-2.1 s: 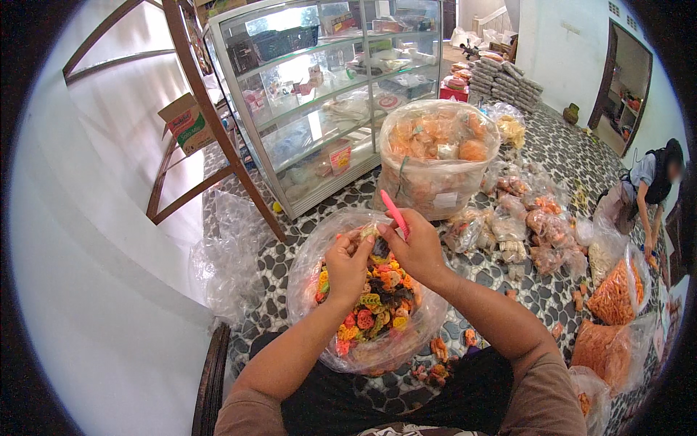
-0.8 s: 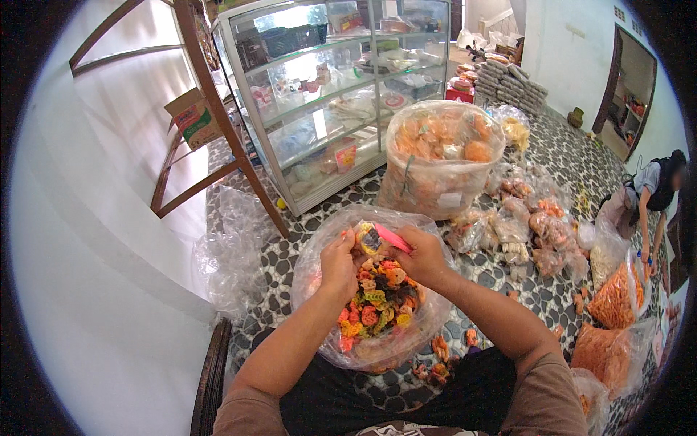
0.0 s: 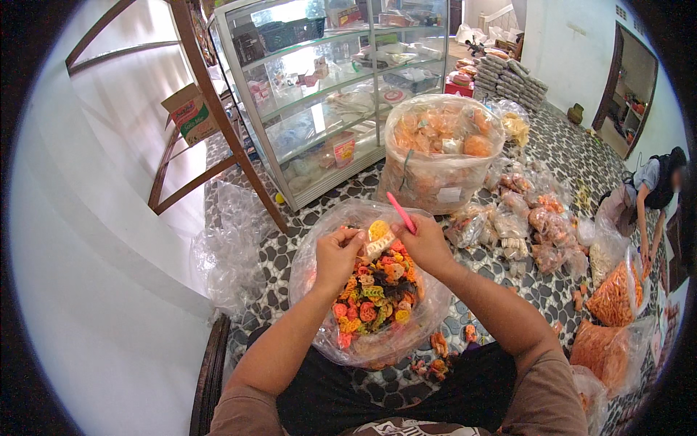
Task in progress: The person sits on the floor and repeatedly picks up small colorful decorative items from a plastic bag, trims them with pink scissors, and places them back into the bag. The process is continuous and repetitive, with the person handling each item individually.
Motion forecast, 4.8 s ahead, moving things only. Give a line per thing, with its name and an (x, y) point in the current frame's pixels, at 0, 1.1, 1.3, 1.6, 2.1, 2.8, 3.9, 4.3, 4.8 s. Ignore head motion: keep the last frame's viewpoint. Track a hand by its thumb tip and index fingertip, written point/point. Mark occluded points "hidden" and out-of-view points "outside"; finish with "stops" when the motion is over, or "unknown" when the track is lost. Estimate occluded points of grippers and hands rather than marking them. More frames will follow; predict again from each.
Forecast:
pink cutter: (402, 214) (400, 218) (403, 214) (422, 204) (450, 212) (464, 321) (466, 229) (410, 219) (400, 231)
small packet of orange and pink pieces: (469, 332) (469, 332) (469, 332) (469, 332) (469, 332) hidden (465, 232) (390, 235) (372, 228)
left hand: (362, 233)/(361, 234) (365, 243)/(365, 242) (365, 241)/(367, 237) (367, 240)/(368, 237) (394, 254)/(388, 246) (414, 271)/(414, 262) (416, 252)/(414, 240) (380, 228)/(387, 225) (362, 222)/(366, 222)
right hand: (396, 227)/(403, 229) (388, 234)/(393, 237) (389, 233)/(396, 237) (408, 219)/(408, 222) (438, 217)/(437, 218) (459, 332)/(466, 324) (440, 246)/(453, 227) (394, 246)/(404, 223) (410, 249)/(405, 222)

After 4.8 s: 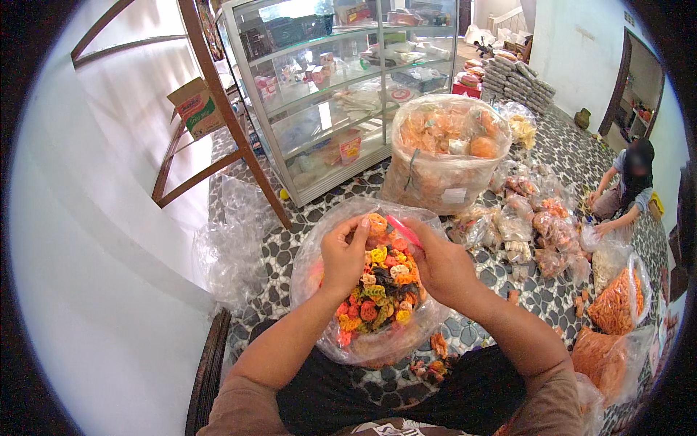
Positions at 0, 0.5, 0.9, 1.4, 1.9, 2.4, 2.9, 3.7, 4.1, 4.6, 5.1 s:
pink cutter: (404, 231) (381, 222) (386, 230) (400, 245) (403, 231) (410, 222) (409, 219) (423, 210) (408, 229) (414, 220) (419, 213)
small packet of orange and pink pieces: (376, 227) (376, 229) (372, 229) (346, 221) (387, 237) (388, 240) (396, 247) (393, 248) (379, 240) stops
left hand: (366, 221)/(370, 220) (367, 221)/(369, 222) (358, 217)/(364, 222) (335, 213)/(345, 218) (384, 233)/(383, 230) (390, 242)/(384, 234) (393, 240)/(390, 232) (373, 232)/(375, 231) (362, 228)/(365, 230) (364, 236)/(362, 235) (361, 231)/(359, 229)
right hand: (413, 249)/(409, 222) (409, 258)/(387, 221) (408, 269)/(388, 230) (408, 264)/(404, 241) (398, 241)/(407, 237) (406, 232)/(409, 227) (409, 231)/(413, 227) (405, 225)/(408, 228) (387, 248)/(393, 233) (392, 239)/(396, 234) (400, 236)/(400, 225)

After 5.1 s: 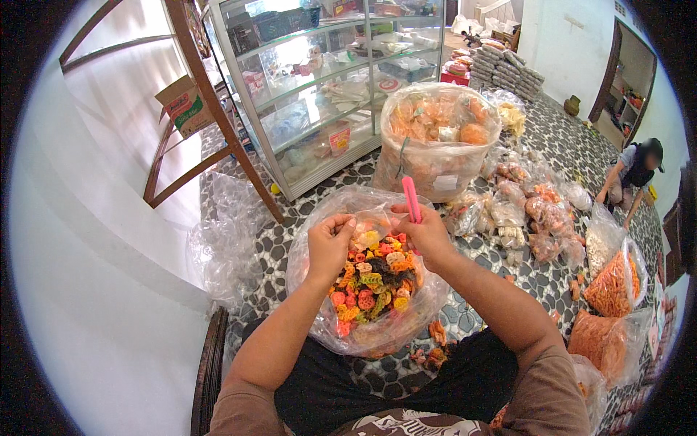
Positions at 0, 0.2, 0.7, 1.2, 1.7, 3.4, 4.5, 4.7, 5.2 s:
pink cutter: (412, 199) (421, 193) (455, 201) (450, 312) (448, 342) (380, 216) (399, 215) (394, 213) (408, 208)
left hand: (355, 220)/(353, 218) (356, 221)/(356, 218) (397, 244)/(392, 235) (413, 261)/(409, 253) (407, 260)/(404, 254) (356, 212)/(355, 206) (347, 210)/(354, 207) (361, 218)/(368, 209) (380, 231)/(369, 213)
right hand: (394, 223)/(394, 212) (405, 213)/(404, 207) (440, 205)/(441, 201) (441, 316)/(446, 312) (440, 350)/(450, 346) (398, 238)/(387, 209) (386, 231)/(393, 224) (385, 225)/(391, 222) (391, 218)/(393, 218)

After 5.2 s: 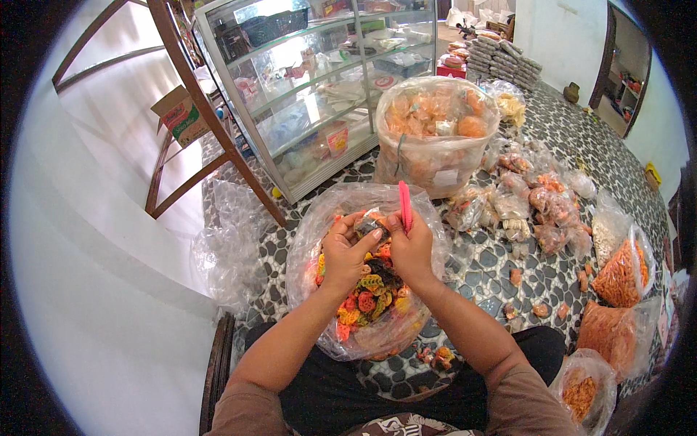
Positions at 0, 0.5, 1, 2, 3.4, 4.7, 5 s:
pink cutter: (405, 206) (398, 215) (404, 202) (396, 214) (405, 213) (458, 261) (454, 329)
left hand: (377, 231)/(365, 213) (384, 235)/(375, 217) (372, 230)/(367, 210) (355, 223)/(357, 225) (353, 220)/(362, 229) (394, 249)/(390, 243) (401, 251)/(398, 246)
right hand: (388, 217)/(390, 218) (391, 221)/(393, 220) (389, 215)/(388, 222) (381, 229)/(384, 218) (388, 224)/(388, 220) (448, 264)/(447, 265) (442, 335)/(451, 330)

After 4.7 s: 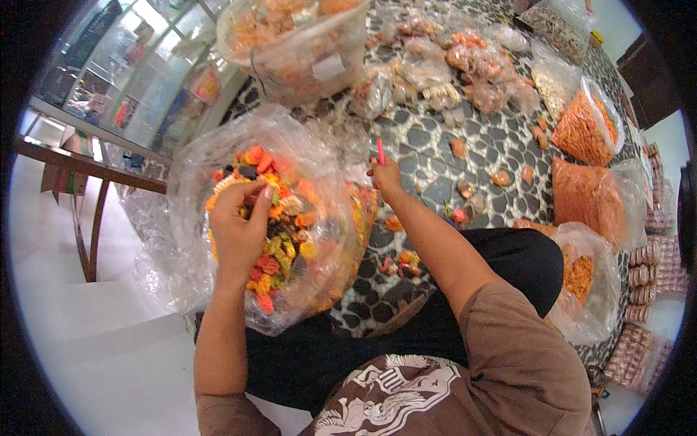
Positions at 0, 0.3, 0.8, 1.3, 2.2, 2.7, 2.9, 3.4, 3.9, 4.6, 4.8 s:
pink cutter: (381, 153) (409, 226) (406, 242) (380, 259) (416, 198) (271, 123) (234, 144) (234, 122) (209, 173) (196, 168) (203, 175)
small packet of multicolored pieces: (408, 262) (408, 262) (408, 252) (422, 231) (416, 203) (258, 143) (242, 165) (212, 165) (192, 169) stops
small packet of red and dark pieces: (389, 266) (389, 266) (389, 266) (384, 265) (396, 236) stops
left hand: (267, 191)/(261, 186) (274, 191)/(269, 186) (277, 192)/(273, 189) (277, 191)/(273, 189) (287, 193)/(281, 188) (244, 169)/(250, 151) (225, 166)/(241, 154) (204, 173)/(205, 160) (192, 175)/(193, 167) (198, 174)/(199, 166) (190, 175)/(197, 169)
right hand: (371, 161)/(371, 161) (399, 237)/(407, 228) (407, 258)/(414, 238) (385, 265)/(391, 256) (402, 204)/(418, 200) (263, 168)/(278, 123) (242, 189)/(253, 144) (237, 161)/(244, 126) (250, 187)/(204, 158) (250, 198)/(196, 163) (258, 200)/(207, 170)

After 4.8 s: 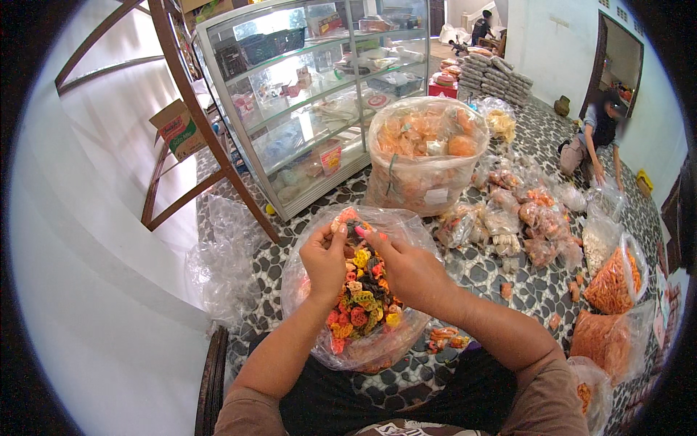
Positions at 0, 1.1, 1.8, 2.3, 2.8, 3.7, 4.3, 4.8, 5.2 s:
pink cutter: (363, 232) (384, 229) (387, 228) (399, 215) (407, 216) (399, 219) (447, 184) (444, 256) (478, 317)
small packet of multicolored pieces: (348, 223) (372, 242) (372, 244) (375, 244) (379, 245) (366, 246) hidden hidden hidden
left hand: (344, 226)/(346, 225) (369, 239)/(369, 236) (373, 243)/(370, 235) (374, 243)/(373, 238) (364, 240)/(369, 238) (344, 238)/(349, 242) (367, 252)/(364, 251) (386, 261)/(383, 256) (396, 269)/(394, 266)
right hand: (390, 268)/(369, 231) (385, 240)/(392, 235) (381, 239)/(390, 236) (386, 230)/(389, 236) (390, 224)/(391, 233) (384, 236)/(385, 243) (429, 195)/(426, 198) (433, 260)/(432, 261) (469, 324)/(475, 323)

